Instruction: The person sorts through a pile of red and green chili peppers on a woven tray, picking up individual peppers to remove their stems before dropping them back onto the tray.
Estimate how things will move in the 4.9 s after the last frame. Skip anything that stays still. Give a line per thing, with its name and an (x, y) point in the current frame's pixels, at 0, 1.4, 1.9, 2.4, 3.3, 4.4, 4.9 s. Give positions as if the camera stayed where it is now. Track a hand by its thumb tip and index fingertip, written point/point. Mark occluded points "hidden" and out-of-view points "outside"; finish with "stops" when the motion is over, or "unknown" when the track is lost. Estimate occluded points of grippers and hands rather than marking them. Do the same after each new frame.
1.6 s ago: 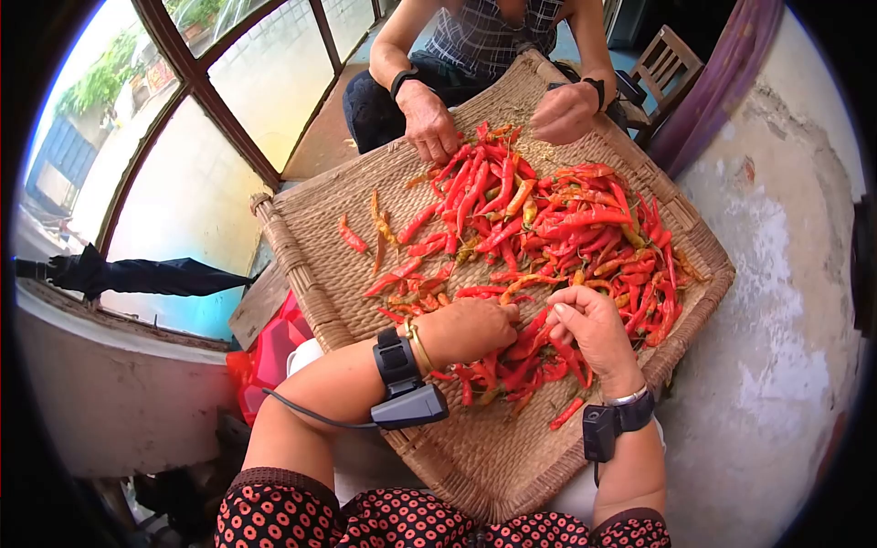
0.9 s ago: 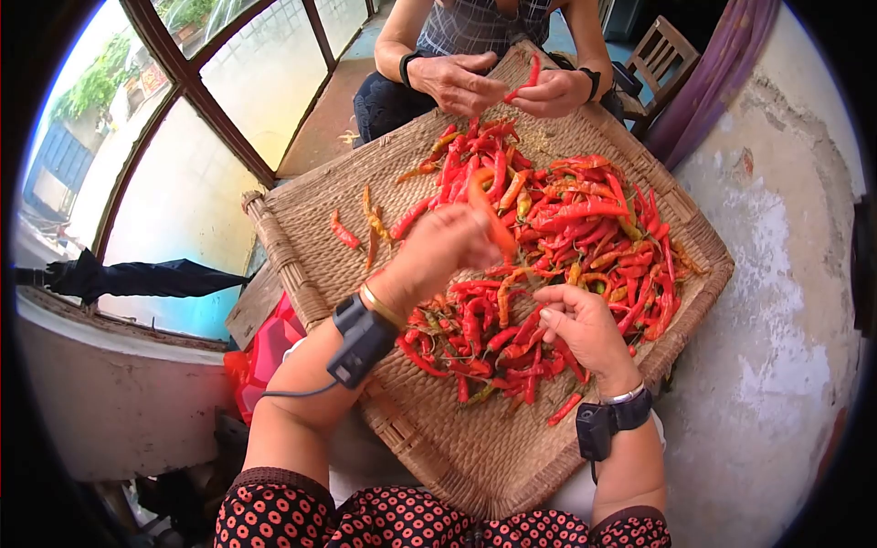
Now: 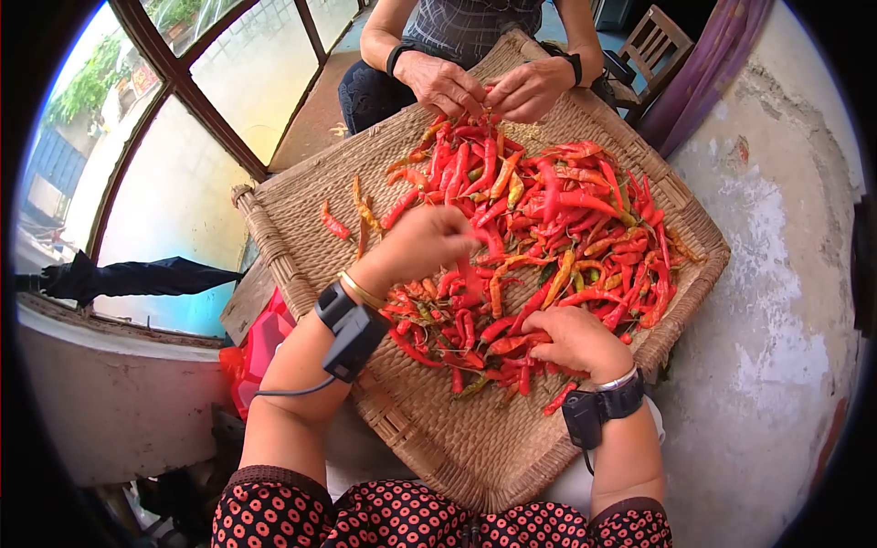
red chili pepper: hidden (501, 334) (472, 248) hidden hidden hidden hidden
red chili pepper: hidden hidden (514, 324) (508, 259) hidden hidden hidden
left hand: (470, 241)/(467, 244) (489, 352)/(486, 328) (486, 242)/(481, 239) (495, 279)/(489, 286) (494, 315)/(497, 302) (456, 258)/(455, 247) (488, 325)/(500, 308)
right hand: (537, 347)/(536, 324) (528, 344)/(523, 326) (537, 298)/(538, 291) (557, 277)/(560, 259) (520, 329)/(512, 307) (529, 323)/(524, 300) (517, 370)/(495, 344)

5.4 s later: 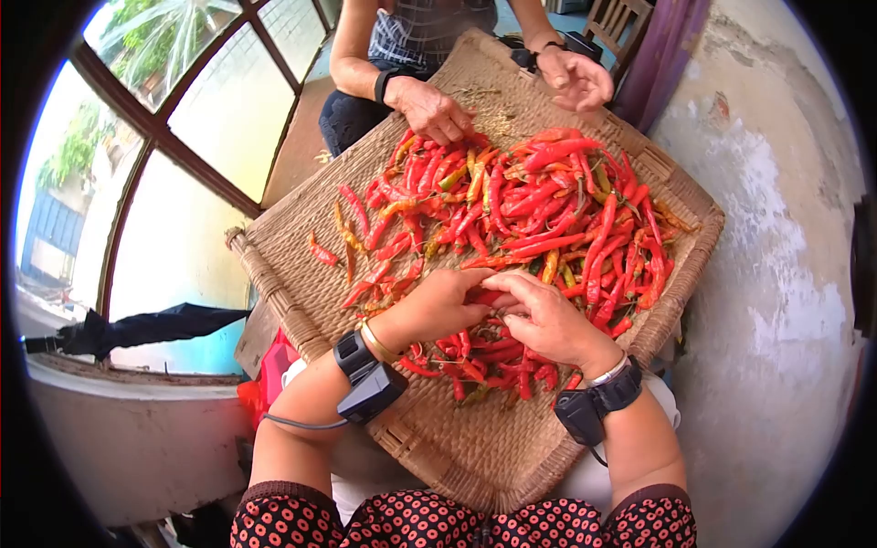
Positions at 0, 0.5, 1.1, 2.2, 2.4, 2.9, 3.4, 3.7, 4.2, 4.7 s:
red chili pepper: hidden hidden hidden (563, 295) (540, 286) (468, 210) hidden hidden hidden hidden
red chili pepper: hidden hidden hidden hidden hidden hidden (534, 269) (523, 280) (485, 254) (446, 229)
yellow-orange chili pepper: (551, 266) (551, 266) (551, 266) (551, 266) (551, 266) (551, 266) (551, 266) (549, 277) (546, 295) (532, 312)
left hand: (491, 312)/(502, 280) (416, 198)/(411, 169) (487, 285)/(488, 267) (492, 296)/(499, 278) (509, 310)/(514, 289) (444, 233)/(457, 242) (443, 226)/(445, 207) (493, 291)/(499, 245) (488, 314)/(521, 300) (465, 266)/(472, 256)
right hand: (508, 316)/(490, 286) (571, 277)/(581, 257) (550, 272)/(552, 260) (571, 299)/(573, 280) (543, 301)/(538, 273) (570, 260)/(573, 231) (559, 276)/(550, 253) (542, 301)/(530, 288) (555, 293)/(549, 281) (543, 307)/(536, 300)

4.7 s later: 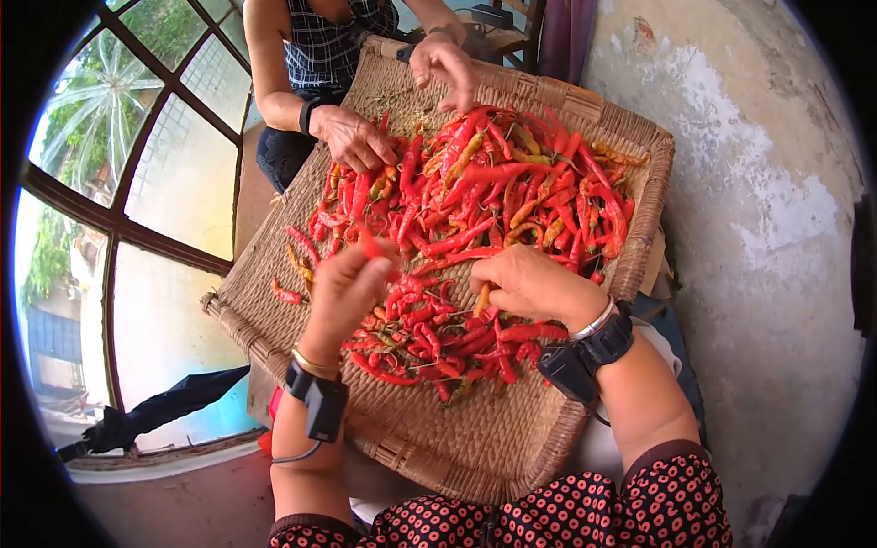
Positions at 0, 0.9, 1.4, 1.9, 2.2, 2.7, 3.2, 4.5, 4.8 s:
yellow-orange chili pepper: (482, 297) (331, 217) (418, 187) stops
curved red chili pepper: hidden hidden hidden hidden (453, 252) (455, 246) (440, 246) (414, 275) (416, 273)
left hand: (398, 273)/(405, 261) (361, 244)/(374, 243) (387, 254)/(357, 212) (445, 295)/(449, 293) (364, 240)/(381, 227) (445, 324)/(457, 308) (403, 260)/(415, 262) (290, 238)/(270, 230) (396, 269)/(395, 240)
right hand: (493, 289)/(484, 284) (485, 241)/(481, 221) (496, 268)/(470, 252) (486, 240)/(466, 234) (484, 286)/(475, 267) (498, 286)/(492, 270) (491, 289)/(488, 272) (474, 314)/(459, 294) (473, 315)/(454, 298)

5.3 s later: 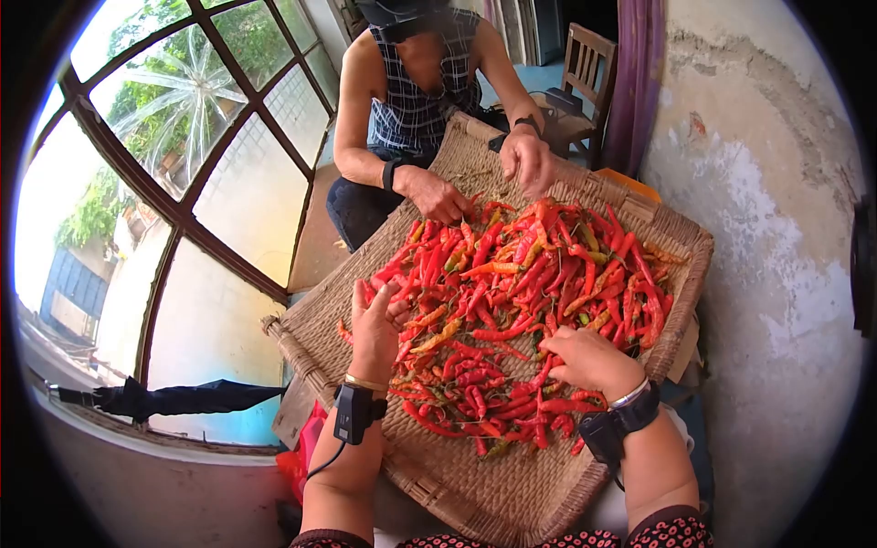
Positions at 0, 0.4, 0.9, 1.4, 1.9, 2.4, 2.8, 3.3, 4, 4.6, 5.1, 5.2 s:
red chili pepper: (544, 371) (538, 381) (504, 370) (416, 271) hidden hidden hidden hidden hidden hidden hidden hidden
left hand: (383, 287)/(369, 277) (458, 324)/(462, 308) (515, 378)/(520, 363) (410, 293)/(423, 297) (399, 295)/(392, 283) (477, 336)/(486, 324) (495, 350)/(498, 334) (509, 363)/(510, 334) (451, 316)/(462, 308) (482, 339)/(493, 334) (486, 343)/(486, 319) (488, 350)/(491, 323)
right hand: (554, 370)/(552, 349) (544, 396)/(532, 364) (515, 393)/(500, 360) (582, 319)/(585, 291) (580, 325)/(583, 301) (571, 339)/(570, 313) (553, 347)/(550, 322) (504, 398)/(488, 345) (554, 335)/(561, 327) (516, 363)/(515, 359) (556, 342)/(556, 319) (552, 344)/(550, 319)

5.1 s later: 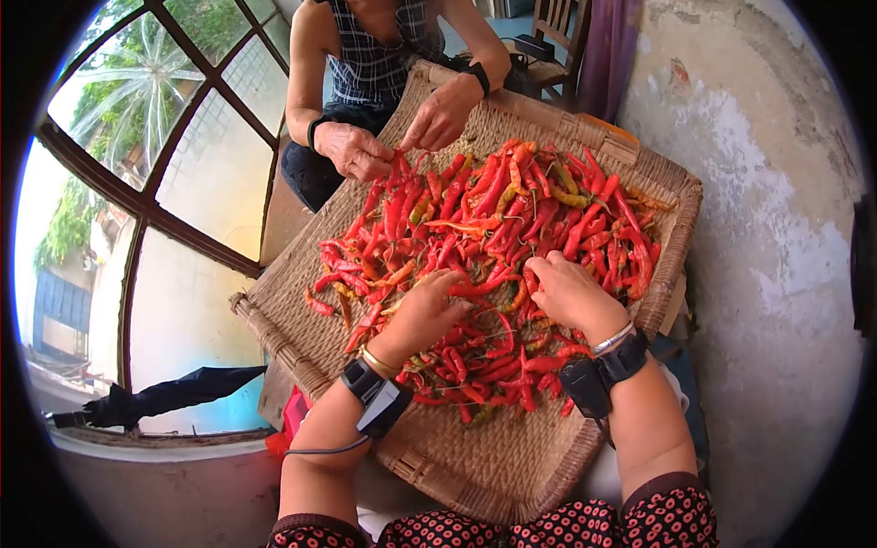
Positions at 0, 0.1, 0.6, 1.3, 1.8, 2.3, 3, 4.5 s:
red chili pepper: (478, 288) (478, 288) (423, 251) hidden hidden hidden hidden hidden
plump red chili pepper: hidden hidden hidden (499, 312) (390, 223) (390, 226) (390, 226) hidden
left hand: (460, 300)/(458, 274) (463, 307)/(463, 277) (410, 276)/(410, 268) (467, 322)/(473, 323) (380, 250)/(361, 230) (484, 326)/(487, 307) (369, 244)/(387, 238) (409, 259)/(418, 264)
right hand: (537, 295)/(536, 270) (532, 297)/(528, 271) (498, 300)/(498, 287) (512, 282)/(507, 277) (550, 275)/(565, 264) (504, 315)/(497, 310) (526, 315)/(529, 297) (509, 309)/(505, 279)

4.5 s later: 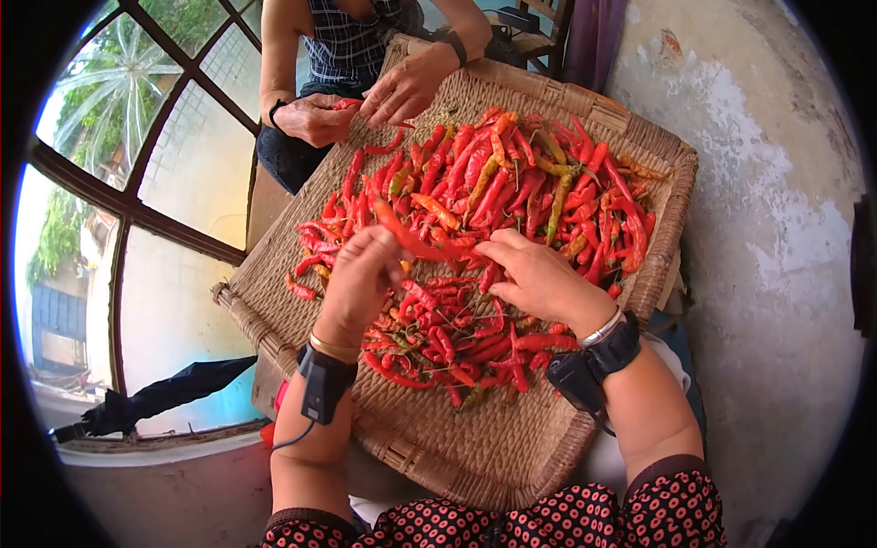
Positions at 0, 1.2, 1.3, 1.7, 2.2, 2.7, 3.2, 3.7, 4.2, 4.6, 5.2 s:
long red chili pepper: (404, 233) (430, 226) hidden hidden hidden hidden hidden hidden hidden hidden hidden
red chili pepper: hidden hidden (448, 284) (342, 208) hidden hidden hidden hidden hidden hidden hidden
long red chili pepper: hidden hidden (409, 233) (409, 233) (409, 233) (409, 233) (409, 233) (409, 233) (421, 258) (369, 224) hidden
left hand: (386, 236)/(396, 241) (459, 306)/(464, 280) (434, 285)/(446, 268) (351, 217)/(372, 186) (450, 309)/(456, 298) (414, 272)/(409, 252) (432, 288)/(428, 280) (397, 244)/(401, 253) (416, 270)/(429, 244) (373, 223)/(380, 224) (438, 258)/(438, 234)
right hand: (495, 285)/(490, 254) (503, 309)/(504, 297) (502, 303)/(505, 293) (496, 303)/(503, 294) (478, 296)/(476, 296) (488, 256)/(484, 258) (480, 273)/(480, 269) (485, 278)/(486, 267) (493, 326)/(482, 304) (498, 320)/(493, 299) (497, 315)/(495, 297)

